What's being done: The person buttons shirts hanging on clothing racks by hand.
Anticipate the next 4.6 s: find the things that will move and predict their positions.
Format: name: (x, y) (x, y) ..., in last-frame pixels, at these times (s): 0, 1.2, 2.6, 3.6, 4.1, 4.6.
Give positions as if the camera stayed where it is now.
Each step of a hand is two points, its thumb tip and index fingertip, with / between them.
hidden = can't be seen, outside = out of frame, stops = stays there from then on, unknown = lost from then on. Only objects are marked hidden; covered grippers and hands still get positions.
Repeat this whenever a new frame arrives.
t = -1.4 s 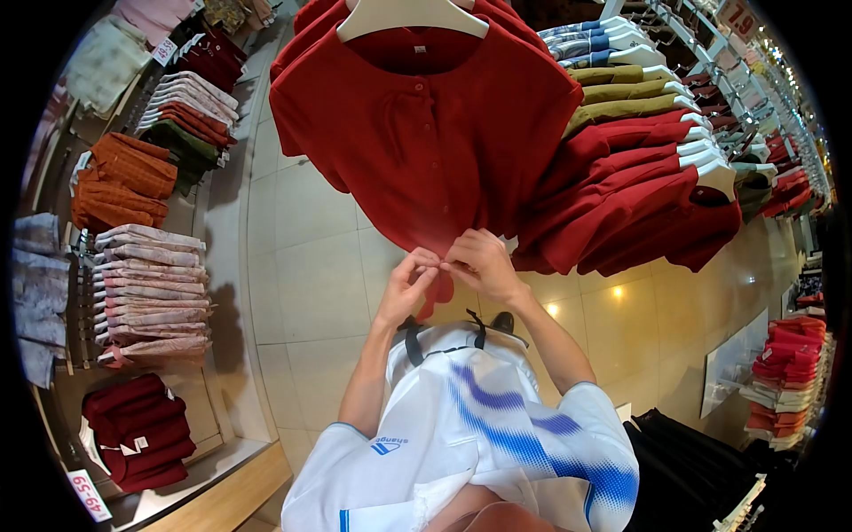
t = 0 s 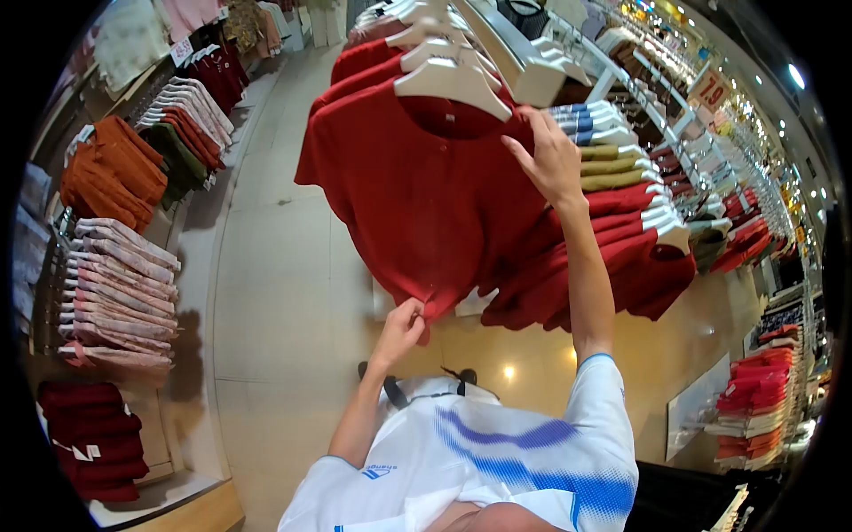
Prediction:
red round-neck buttoned blouse: (426, 193) (428, 315) (453, 189) (419, 144) (399, 150) (465, 151)
red short-sleeved top: (359, 82) (359, 82) (415, 114) (372, 68) (369, 64) (524, 97)
left hand: (421, 316)/(421, 313) (398, 408)/(407, 383) (356, 120)/(349, 109) (356, 75)/(355, 63) (349, 74)/(354, 56) (508, 230)/(506, 223)
right hand: (510, 135)/(524, 113) (520, 304)/(530, 296) (537, 135)/(542, 117) (506, 90)/(517, 74) (499, 96)/(511, 76) (688, 251)/(705, 238)

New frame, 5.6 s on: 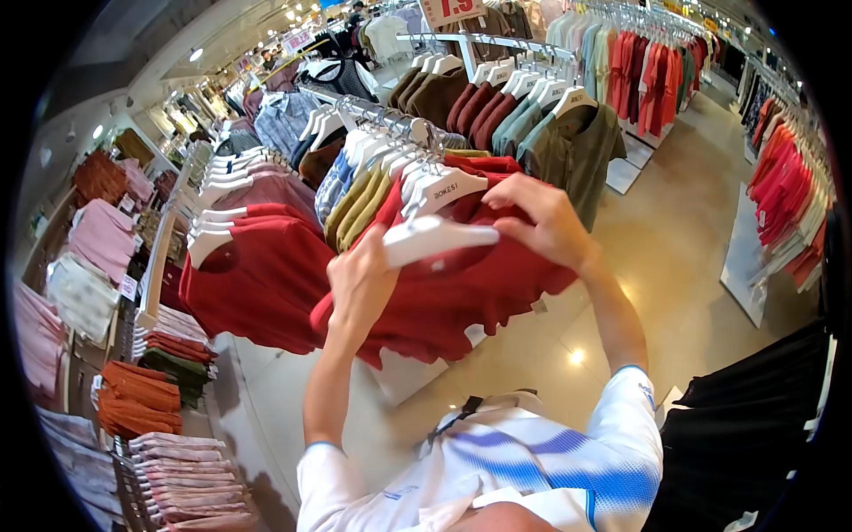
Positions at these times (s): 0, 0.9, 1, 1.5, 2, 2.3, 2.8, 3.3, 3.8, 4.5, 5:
red round-neck buttoned blouse: (439, 299) (425, 366) (431, 364) (405, 375) (386, 386) (399, 384) (402, 387) (334, 383) (270, 366) (263, 340) (250, 342)
red round-neck buttoned blouse: (473, 206) (467, 262) (460, 280) (444, 332) (424, 338) (437, 339) (407, 363) (326, 360) (276, 338) (278, 292) (271, 287)
red round-neck buttoned blouse: (381, 261) (381, 261) (381, 261) (381, 261) (452, 256) (462, 250) (433, 336) (342, 329) (295, 305) (287, 262) (279, 268)
left hand: (396, 251)/(385, 235) (352, 326)/(339, 304) (358, 323)/(339, 294) (333, 346)/(316, 328) (313, 364)/(293, 356) (325, 361)/(301, 350) (315, 353)/(290, 342) (239, 342)/(210, 332) (192, 322)/(174, 319) (193, 290)/(183, 295) (191, 297)/(184, 289)
right hand: (494, 222)/(498, 199) (504, 210)/(505, 192) (485, 244)/(490, 223) (441, 304)/(427, 274) (477, 187)/(477, 171) (500, 177)/(506, 163) (388, 326)/(379, 306) (300, 337)/(268, 295) (223, 315)/(212, 283) (215, 253)/(225, 250) (217, 252)/(215, 238)

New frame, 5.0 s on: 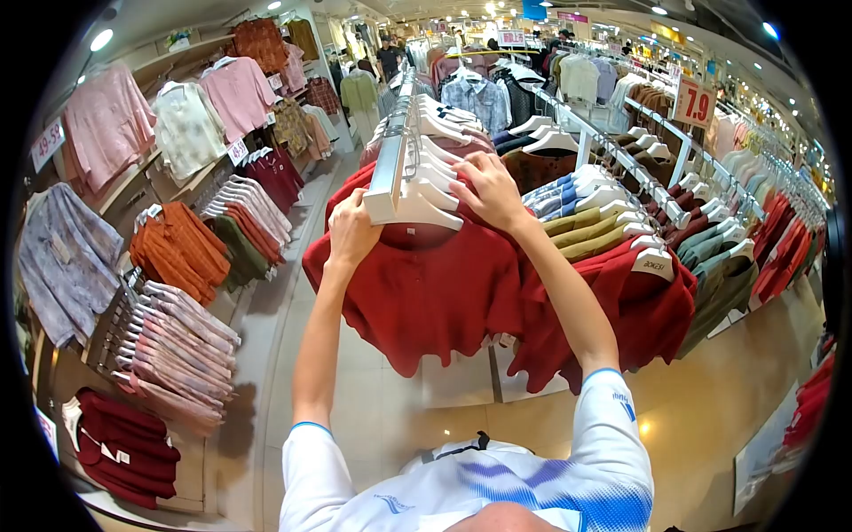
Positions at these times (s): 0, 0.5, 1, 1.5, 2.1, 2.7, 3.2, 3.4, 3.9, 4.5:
red round-neck buttoned blouse: (413, 293) (430, 293) (468, 292) stops
red round-neck buttoned blouse: (459, 253) (483, 233) (483, 233) (483, 233) (483, 233) (483, 233) (483, 233) (483, 233) hidden hidden
red round-neck buttoned blouse: (473, 239) (486, 215) (486, 215) (486, 215) (486, 215) (486, 215) (486, 215) (486, 215) hidden hidden
red collared shirt: (632, 313) (632, 313) (622, 315) (647, 315) (636, 350) (577, 393) (543, 405) (512, 395) (449, 332) (444, 305)
red collared shirt: (646, 283) (646, 283) (646, 283) (671, 289) (691, 293) (654, 292) (691, 326) (672, 341) (636, 365) (639, 371)
left hand: (380, 209)/(376, 195) (382, 229)/(367, 207) (535, 360)/(534, 348) (643, 293)/(639, 273) (635, 317)/(628, 294) (557, 381)/(546, 363) (484, 396)/(475, 385) (462, 373)/(459, 351) (382, 274)/(376, 250) (379, 246)/(360, 233)
right hand: (452, 189)/(454, 174) (508, 264)/(509, 246) (679, 291)/(691, 272) (694, 281)/(703, 275) (695, 273)/(701, 261) (686, 261)/(693, 255) (719, 327)/(722, 317) (709, 323)/(714, 312) (713, 324)/(716, 312) (720, 344)/(721, 334)

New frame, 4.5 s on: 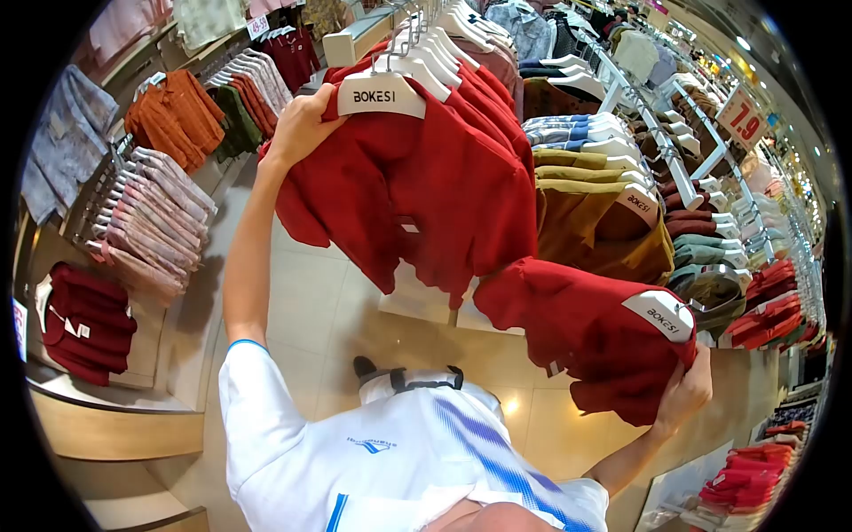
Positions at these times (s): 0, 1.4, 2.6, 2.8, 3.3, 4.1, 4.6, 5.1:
red collared shirt: (406, 193) (351, 127) stops
red collared shirt: (592, 332) (382, 225) (385, 208) (385, 212) (386, 220) (388, 219) (385, 218) (376, 220)
left hand: (350, 114)/(335, 97) (307, 182)/(294, 163) (350, 224)/(328, 216) (341, 219)/(332, 218) (334, 231)/(335, 214) (367, 226)/(364, 222) (343, 232)/(339, 230) (370, 253)/(360, 260)
right hand: (688, 352)/(693, 342) (450, 173)/(460, 167) (390, 229)/(414, 215) (378, 215)/(397, 209) (389, 238)/(398, 236) (385, 213)/(400, 212) (396, 240)/(402, 240) (378, 256)/(381, 248)

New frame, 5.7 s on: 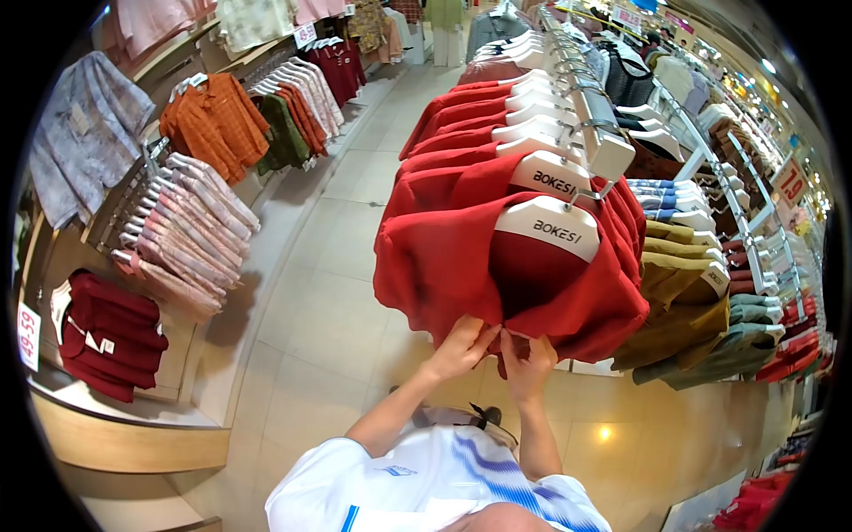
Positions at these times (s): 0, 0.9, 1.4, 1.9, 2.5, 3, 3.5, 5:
left hand: (494, 331)/(484, 335) (492, 333)/(487, 337) (489, 325)/(494, 313) (489, 321)/(495, 310) (491, 320)/(491, 311) (492, 319)/(499, 315) (489, 322)/(491, 313) (427, 308)/(431, 307)
right hand: (503, 329)/(515, 336) (505, 328)/(509, 325) (501, 326)/(509, 322) (505, 308)/(485, 294) (510, 310)/(504, 302) (513, 319)/(500, 317) (501, 339)/(518, 319) (519, 327)/(521, 322)

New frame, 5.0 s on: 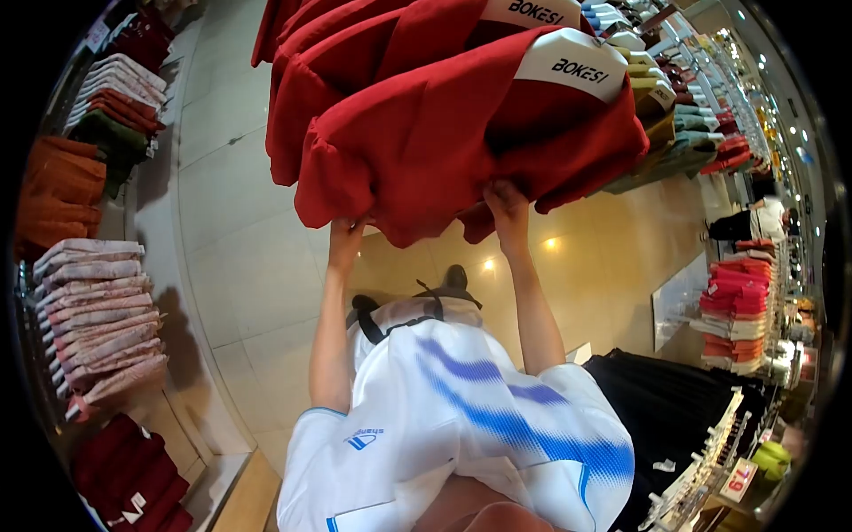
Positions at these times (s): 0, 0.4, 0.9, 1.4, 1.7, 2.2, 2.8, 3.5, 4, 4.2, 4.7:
red collared shirt: (459, 146) (466, 152) (449, 157) (451, 150) (453, 143) (456, 148) (423, 136) (430, 141) (441, 140) (433, 140) (442, 134)
left hand: (366, 214)/(369, 210) (383, 227)/(383, 234) (423, 243)/(421, 243) (448, 240)/(443, 240) (455, 206)/(444, 205) (446, 190)/(442, 196) (430, 197)/(425, 197) (428, 209)/(423, 209) (431, 208)/(431, 205) (418, 208)/(418, 206) (446, 199)/(446, 181)
right hand: (488, 188)/(486, 182) (505, 191)/(505, 190) (515, 190)/(513, 187) (526, 183)/(527, 178) (522, 204)/(520, 200) (498, 234)/(490, 230) (469, 216)/(463, 211) (460, 202)/(459, 195) (474, 214)/(475, 203) (462, 237)/(458, 218) (473, 192)/(478, 178)

